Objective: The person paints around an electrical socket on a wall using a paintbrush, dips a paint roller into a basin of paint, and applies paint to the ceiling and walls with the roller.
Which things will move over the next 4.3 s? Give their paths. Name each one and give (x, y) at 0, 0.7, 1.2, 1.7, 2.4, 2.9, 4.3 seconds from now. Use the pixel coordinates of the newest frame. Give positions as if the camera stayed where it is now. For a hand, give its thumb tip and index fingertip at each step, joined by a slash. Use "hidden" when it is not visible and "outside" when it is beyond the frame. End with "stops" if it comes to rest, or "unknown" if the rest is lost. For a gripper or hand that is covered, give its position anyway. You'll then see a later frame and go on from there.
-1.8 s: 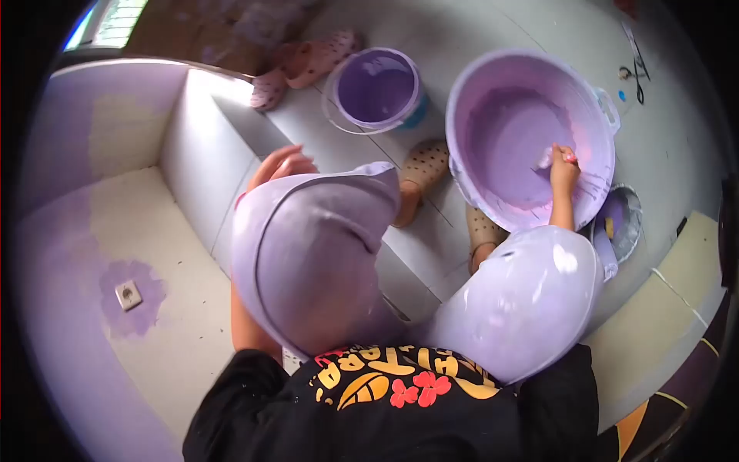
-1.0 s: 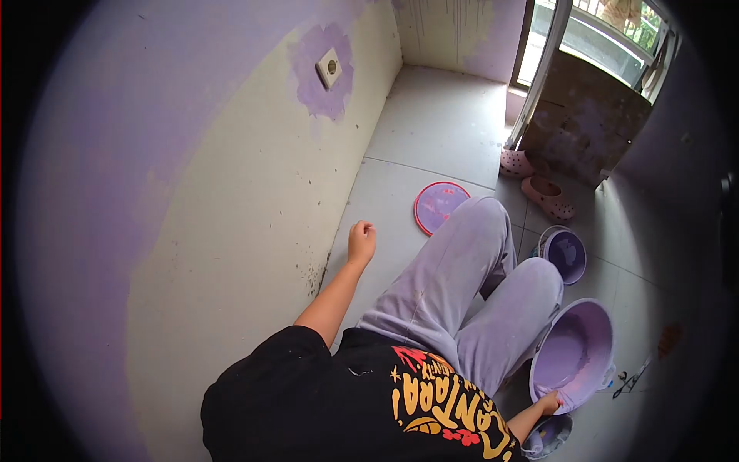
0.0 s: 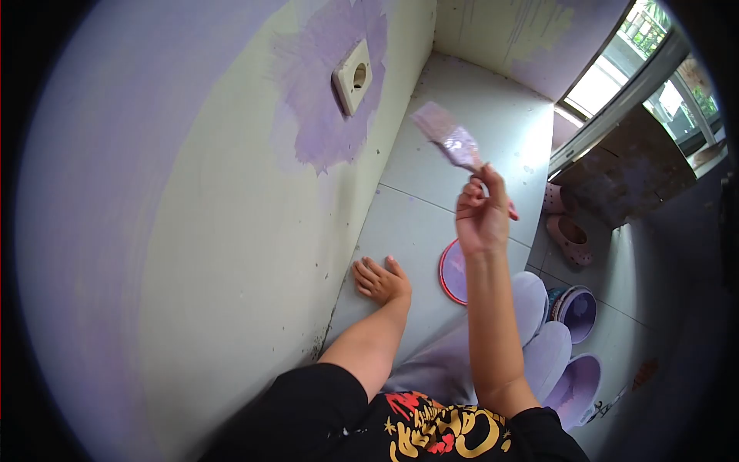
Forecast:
paintbrush with red-tipped handle: (466, 156) (394, 138) (430, 129) (403, 127) (442, 81) (426, 47) (469, 3)
right hand: (491, 167)/(486, 172) (418, 145)/(420, 154) (455, 139)/(454, 148) (424, 131)/(424, 136) (473, 86)/(467, 85) (448, 47)/(446, 45) outside

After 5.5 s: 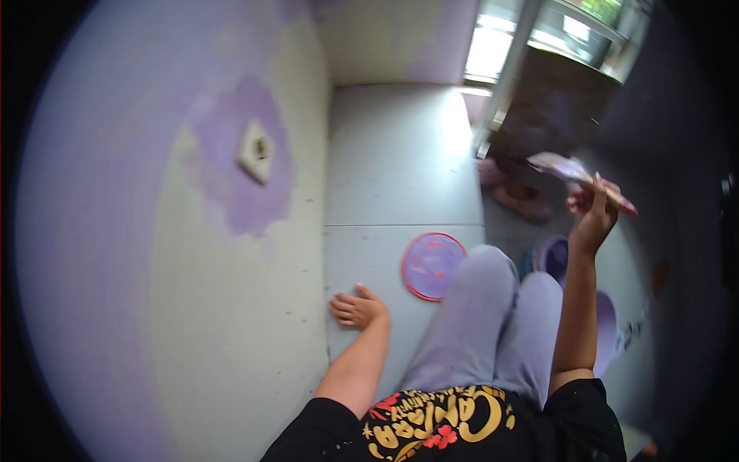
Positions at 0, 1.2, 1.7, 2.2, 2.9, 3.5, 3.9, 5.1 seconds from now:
paintbrush with red-tipped handle: (577, 177) (272, 234) (271, 274) (287, 286) (291, 253) (324, 196) (313, 210) (315, 158)
left hand: (357, 285)/(335, 295) (370, 302)/(346, 298) (375, 306)/(349, 298) (343, 310)/(328, 313) (372, 301)/(350, 296) stops
right hand: (600, 177)/(595, 180) (278, 250)/(274, 225) (284, 300)/(274, 273) (304, 309)/(292, 290) (310, 277)/(297, 257) (354, 200)/(344, 202) (336, 213)/(328, 217) (332, 151)/(330, 154)

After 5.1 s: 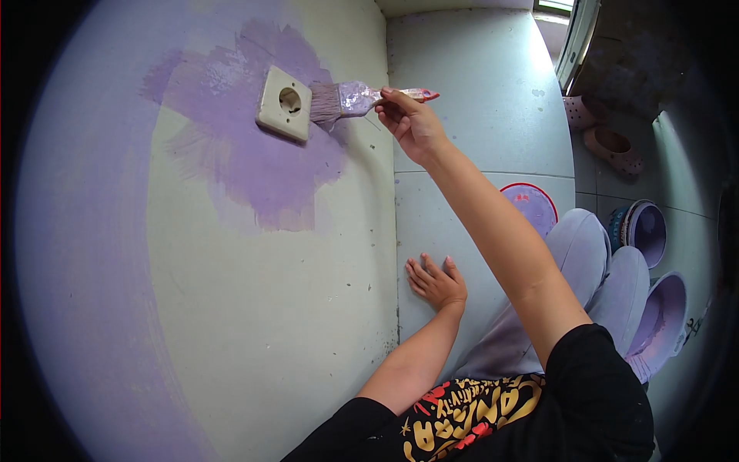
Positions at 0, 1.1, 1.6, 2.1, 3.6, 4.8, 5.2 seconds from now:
paintbrush with red-tipped handle: (367, 99) (299, 23) (303, 22) (232, 65) (289, 238) (332, 326) (401, 189)
right hand: (389, 88)/(386, 92) outside outside (209, 5)/(223, 6) (269, 248)/(281, 245) (344, 338)/(341, 338) (392, 210)/(400, 192)

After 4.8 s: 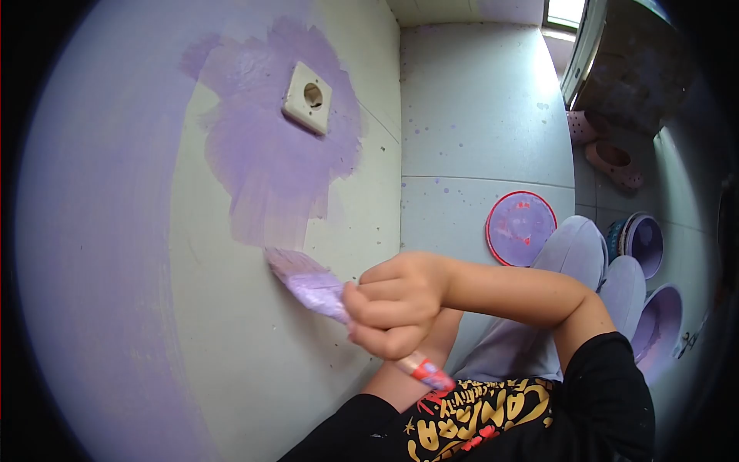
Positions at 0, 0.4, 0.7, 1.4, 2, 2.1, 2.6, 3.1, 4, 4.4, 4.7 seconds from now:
paintbrush with red-tipped handle: (344, 305) (414, 183) (393, 200) (464, 174) (431, 175) (417, 167) (389, 190) (377, 141) (413, 104) (394, 69) (493, 63)
right hand: (355, 319)/(353, 317) (405, 201)/(413, 186) (386, 226)/(394, 203) (451, 236)/(456, 210) (452, 179)/(443, 184) (434, 171)/(428, 184) (400, 188)/(408, 199) (388, 140)/(397, 149) (422, 103)/(433, 109) (398, 70)/(416, 67) (498, 60)/(517, 80)

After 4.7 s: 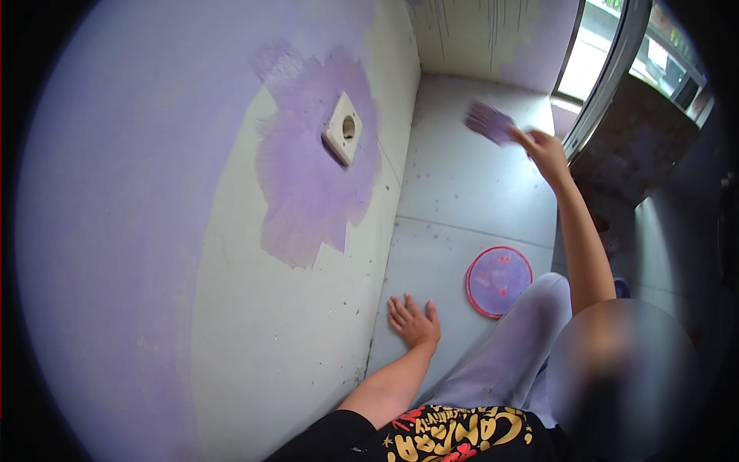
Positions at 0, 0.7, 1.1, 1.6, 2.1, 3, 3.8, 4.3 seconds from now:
paintbrush with red-tipped handle: (506, 131) hidden hidden hidden hidden hidden outside hidden
left hand: (430, 302)/(406, 295) (426, 307)/(405, 302) (441, 331)/(437, 321) (616, 393)/(629, 378) unknown

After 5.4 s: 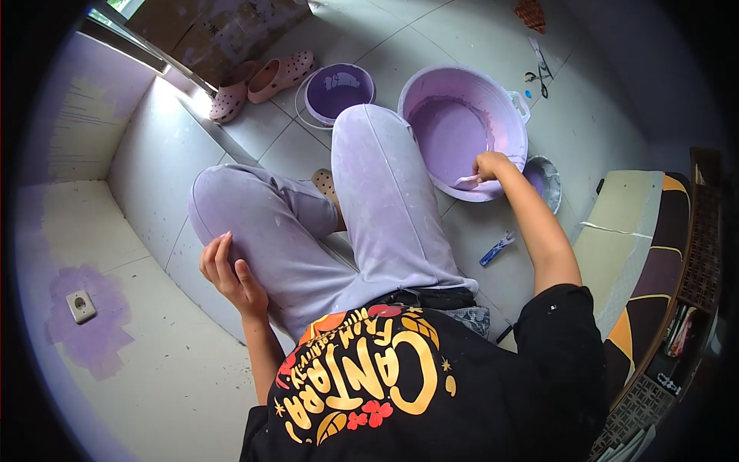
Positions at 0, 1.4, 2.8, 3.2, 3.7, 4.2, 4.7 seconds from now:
paintbrush with red-tipped handle: (473, 179) (472, 163) (573, 216) (567, 198) (563, 184) stops
large lilac paint basin: (463, 132) (467, 164) stops
small paint roller with blue handle: (508, 241) (508, 241) (508, 241) (508, 241) (508, 241) (529, 223) (573, 209)
left hand: (239, 260)/(228, 236) (235, 250)/(229, 230) (241, 251)/(233, 236) (247, 238)/(237, 227) (258, 224)/(246, 214) (257, 222)/(247, 209) (255, 227)/(244, 217)
right hand: (480, 181)/(477, 176) (466, 179)/(470, 172) (554, 217)/(553, 220) (563, 205)/(561, 203) (572, 202)/(569, 202) (494, 239)/(504, 235) (541, 227)/(549, 223)

